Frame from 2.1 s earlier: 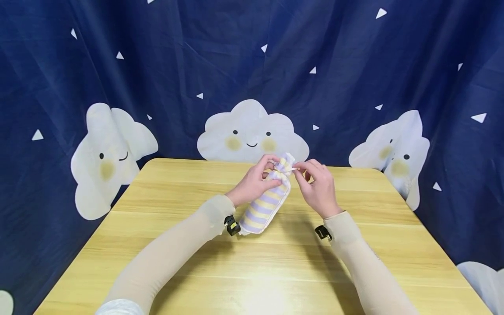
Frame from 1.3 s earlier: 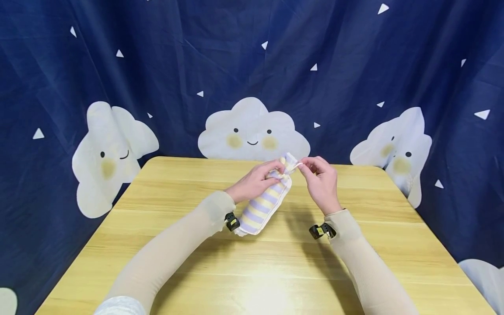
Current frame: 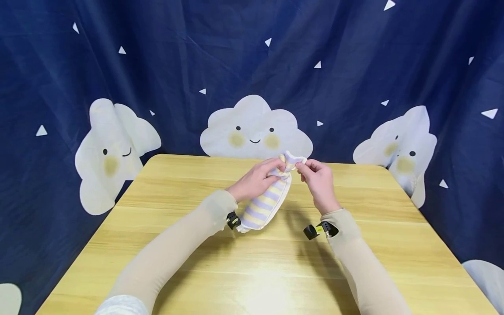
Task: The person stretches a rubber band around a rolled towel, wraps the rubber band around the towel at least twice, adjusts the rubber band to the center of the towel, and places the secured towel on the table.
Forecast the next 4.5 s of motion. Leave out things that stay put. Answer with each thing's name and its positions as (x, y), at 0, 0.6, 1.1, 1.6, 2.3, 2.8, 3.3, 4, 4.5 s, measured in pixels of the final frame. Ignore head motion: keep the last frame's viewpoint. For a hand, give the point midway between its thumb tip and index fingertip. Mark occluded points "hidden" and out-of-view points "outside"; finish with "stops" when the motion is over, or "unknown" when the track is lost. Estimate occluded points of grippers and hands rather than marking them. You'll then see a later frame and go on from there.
left hand: (281, 175) (280, 174) (276, 172) (275, 174) (276, 166) (279, 173) (280, 182) (280, 176) (288, 174)
right hand: (297, 168) (299, 163) (289, 168) (288, 171) (289, 178) (293, 175) (285, 161) (292, 170) (296, 169)

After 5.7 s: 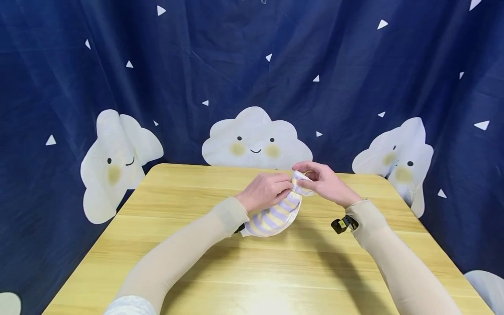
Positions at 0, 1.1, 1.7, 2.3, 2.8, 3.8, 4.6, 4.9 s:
rolled purple and yellow striped towel: (282, 210) (287, 211) (286, 211) (293, 210) (285, 197) (281, 195) (280, 201) (278, 202)
thin yellow rubber band: (295, 191) (300, 187) (301, 190) (297, 195) (291, 186) (287, 175) stops
left hand: (291, 190) (298, 187) (294, 194) (288, 210) (288, 187) (283, 169) stops
right hand: (294, 176) (299, 172) (301, 173) (304, 174) (301, 164) (294, 177) (290, 176) (288, 178)

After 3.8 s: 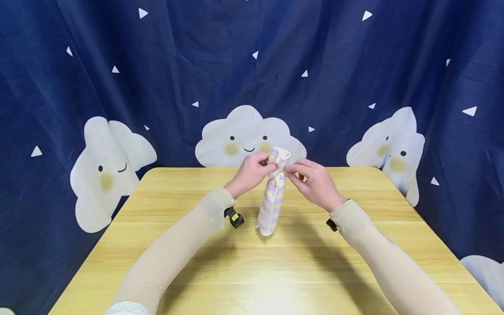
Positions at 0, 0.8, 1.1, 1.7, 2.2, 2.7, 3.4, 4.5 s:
rolled purple and yellow striped towel: (273, 192) (272, 199) (271, 200) (267, 202) (265, 201) (261, 200) (266, 204) (265, 199)
thin yellow rubber band: (278, 172) (277, 171) (276, 173) (272, 174) (269, 175) (270, 177) (273, 185) (269, 184)
left hand: (274, 167) (274, 167) (274, 169) (268, 172) (267, 173) (266, 173) (267, 177) (263, 170)
right hand: (285, 174) (282, 174) (280, 176) (276, 176) (274, 177) (277, 183) (282, 191) (278, 193)

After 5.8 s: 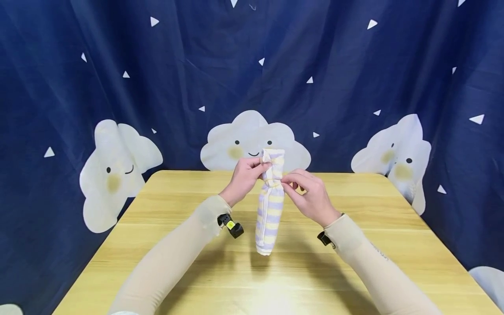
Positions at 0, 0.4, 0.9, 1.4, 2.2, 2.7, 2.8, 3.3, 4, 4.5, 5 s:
thin yellow rubber band: (273, 181) (275, 181) (273, 186) (274, 186) (271, 192) (272, 189) (272, 188) (275, 187) (267, 182) stops
right hand: (281, 185) (280, 182) (281, 186) (279, 186) (282, 208) (282, 196) (280, 190) (280, 183) (274, 182) (275, 180) (280, 181)

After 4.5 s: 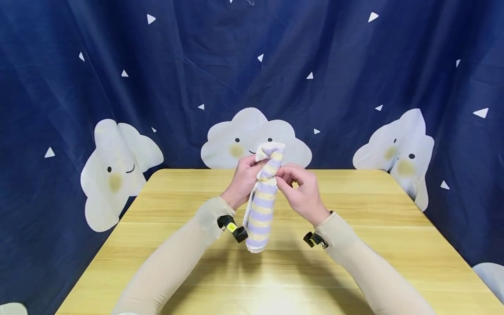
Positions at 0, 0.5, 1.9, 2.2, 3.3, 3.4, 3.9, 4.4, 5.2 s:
thin yellow rubber band: (268, 179) (269, 178) (271, 183) (268, 182) (265, 191) (265, 193) (272, 195) (270, 191) (265, 192)
left hand: (270, 160) (272, 158) (266, 161) (262, 163) (262, 168) (261, 169) (271, 167) (275, 167) (270, 163)
right hand: (274, 178) (279, 179) (277, 186) (274, 184) (275, 204) (275, 208) (283, 203) (277, 196) (271, 191)

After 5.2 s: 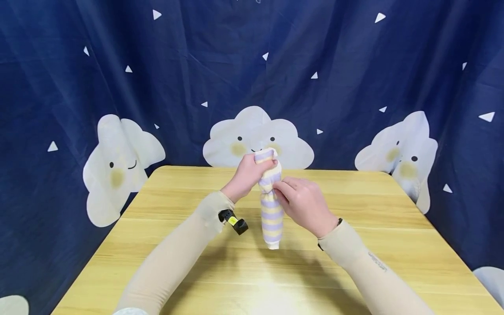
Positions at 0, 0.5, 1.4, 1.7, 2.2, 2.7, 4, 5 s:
rolled purple and yellow striped towel: (270, 199) (268, 197) (273, 195) (276, 186) (270, 200) (269, 199) (265, 196) (273, 201)
thin yellow rubber band: (269, 192) (268, 192) (271, 204) (280, 194) (270, 200) (267, 186) (268, 190) (273, 200)
left hand: (274, 162) (274, 163) (278, 162) (270, 154) (267, 155) (272, 147) (264, 145) (275, 153)
right hand: (275, 190) (275, 190) (278, 209) (292, 191) (276, 194) (273, 183) (279, 202) (282, 203)

